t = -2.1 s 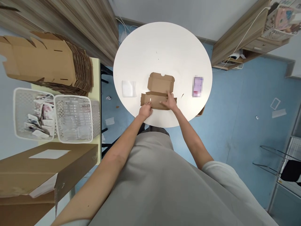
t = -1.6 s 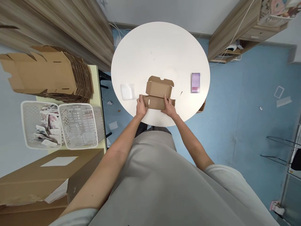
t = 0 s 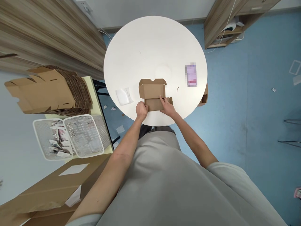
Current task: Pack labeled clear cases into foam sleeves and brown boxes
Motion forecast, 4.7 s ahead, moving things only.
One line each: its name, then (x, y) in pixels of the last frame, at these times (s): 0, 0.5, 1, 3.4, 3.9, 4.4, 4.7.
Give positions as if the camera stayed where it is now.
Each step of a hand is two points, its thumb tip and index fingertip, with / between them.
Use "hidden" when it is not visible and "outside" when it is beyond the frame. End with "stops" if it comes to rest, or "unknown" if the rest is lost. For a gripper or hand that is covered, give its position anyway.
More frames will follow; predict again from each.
white foam sleeve with case: (124, 96) (124, 96) (124, 96) (153, 112) (156, 108) (154, 109) (149, 112)
left hand: (145, 106)/(146, 106) (146, 106)/(146, 104) (147, 107)/(147, 105) (152, 108)/(151, 106) (152, 108)/(153, 107) (153, 108)/(154, 107) (142, 103)/(139, 100)
right hand: (160, 112)/(159, 95) (173, 105)/(172, 105) (162, 107)/(161, 107) (157, 110)/(161, 111) (160, 107)/(160, 108) (160, 107)/(160, 105) (167, 99)/(169, 99)

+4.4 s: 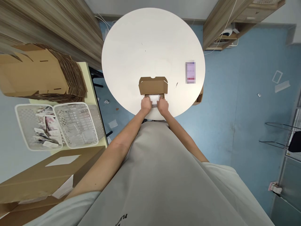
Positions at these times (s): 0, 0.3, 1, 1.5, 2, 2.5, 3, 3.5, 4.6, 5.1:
brown cardboard mailer box: (154, 91) (153, 92) (154, 93) (154, 88) (154, 93) (154, 98) (155, 101) (155, 103) stops
left hand: (151, 102)/(152, 101) (140, 95)/(138, 92) (143, 88)/(139, 77) (145, 80)/(142, 75) (144, 93)/(145, 87) (142, 107)/(146, 101) (145, 105)/(147, 105) (145, 107)/(147, 107) unknown
right hand: (158, 101)/(158, 100) (166, 93)/(168, 93) (161, 85)/(167, 79) (163, 78)/(165, 79) (164, 93)/(163, 91) (162, 107)/(161, 102) (164, 106)/(163, 111) (163, 108)/(162, 113) (164, 111)/(163, 108) (167, 104)/(165, 107)

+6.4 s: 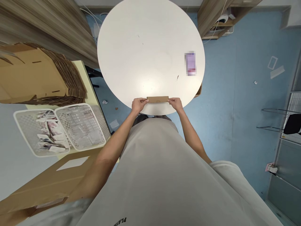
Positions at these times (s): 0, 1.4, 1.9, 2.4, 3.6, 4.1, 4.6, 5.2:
brown cardboard mailer box: (158, 100) (158, 100) (157, 99) (157, 98) (160, 99) (182, 106) (201, 105) (207, 88)
left hand: (149, 100)/(147, 101) (146, 101)/(146, 101) (147, 102)/(147, 99) (149, 100)/(148, 97) (153, 107)/(152, 106) (177, 115)/(176, 113) (195, 112)/(194, 111) (202, 94)/(201, 95)
right hand: (168, 100)/(167, 100) (168, 100)/(167, 101) (168, 99)/(167, 99) (165, 97)/(166, 98) (171, 102)/(170, 103) (194, 107)/(192, 107) (210, 110)/(208, 110) (216, 90)/(214, 91)

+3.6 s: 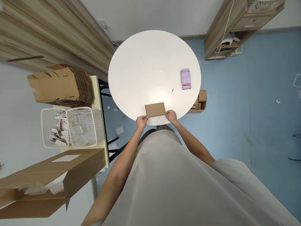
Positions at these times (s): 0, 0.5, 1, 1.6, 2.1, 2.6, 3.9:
brown cardboard mailer box: (155, 110) (176, 118) (200, 121) (210, 103) (196, 93) (191, 92) hidden
left hand: (147, 117)/(147, 116) (171, 128)/(171, 126) (192, 127)/(191, 125) (204, 109)/(203, 110) (191, 97)/(192, 99) (185, 97)/(185, 97) (172, 133)/(172, 130)
right hand: (165, 114)/(164, 115) (189, 121)/(187, 120) (210, 126)/(208, 126) (220, 105)/(218, 106) (202, 97)/(200, 99) (196, 96)/(195, 95) (185, 122)/(183, 119)

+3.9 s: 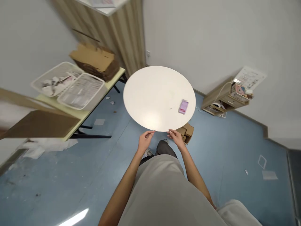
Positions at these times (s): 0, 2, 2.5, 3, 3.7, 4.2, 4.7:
clear hinged plastic case: hidden hidden hidden (62, 92) (115, 100) (121, 93) (119, 90)
left hand: (154, 133)/(155, 133) (50, 88)/(48, 86) (57, 89)/(50, 84) (62, 92)/(55, 90) (119, 103)/(117, 98) (115, 100)/(121, 94) (113, 100)/(118, 89)
right hand: (169, 131)/(168, 130) (61, 100)/(63, 100) unknown

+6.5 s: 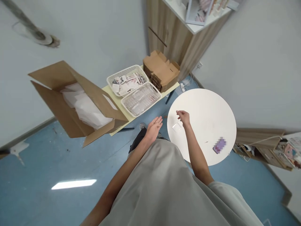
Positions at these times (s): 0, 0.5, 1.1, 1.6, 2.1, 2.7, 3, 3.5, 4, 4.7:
white card of dark press-on nails: hidden hidden (124, 84) (128, 84) (160, 103) (184, 136) (186, 130) (189, 131) (189, 134) (187, 135)
left hand: (161, 125)/(160, 115) (141, 113)/(140, 102) (139, 110)/(139, 102) (143, 113)/(144, 103) (164, 118)/(159, 110) (184, 131)/(181, 132) (184, 128)/(181, 129) (187, 131)/(183, 131) (187, 133)/(185, 131) (184, 133)/(180, 133)
right hand: (176, 110)/(177, 113) (133, 86)/(138, 87) (125, 83)/(125, 83) (128, 81)/(128, 82) (165, 104)/(165, 105) (189, 134)/(188, 134) (195, 126)/(194, 126) (192, 131)/(191, 130) (192, 134)/(191, 132) (195, 136)/(193, 133)

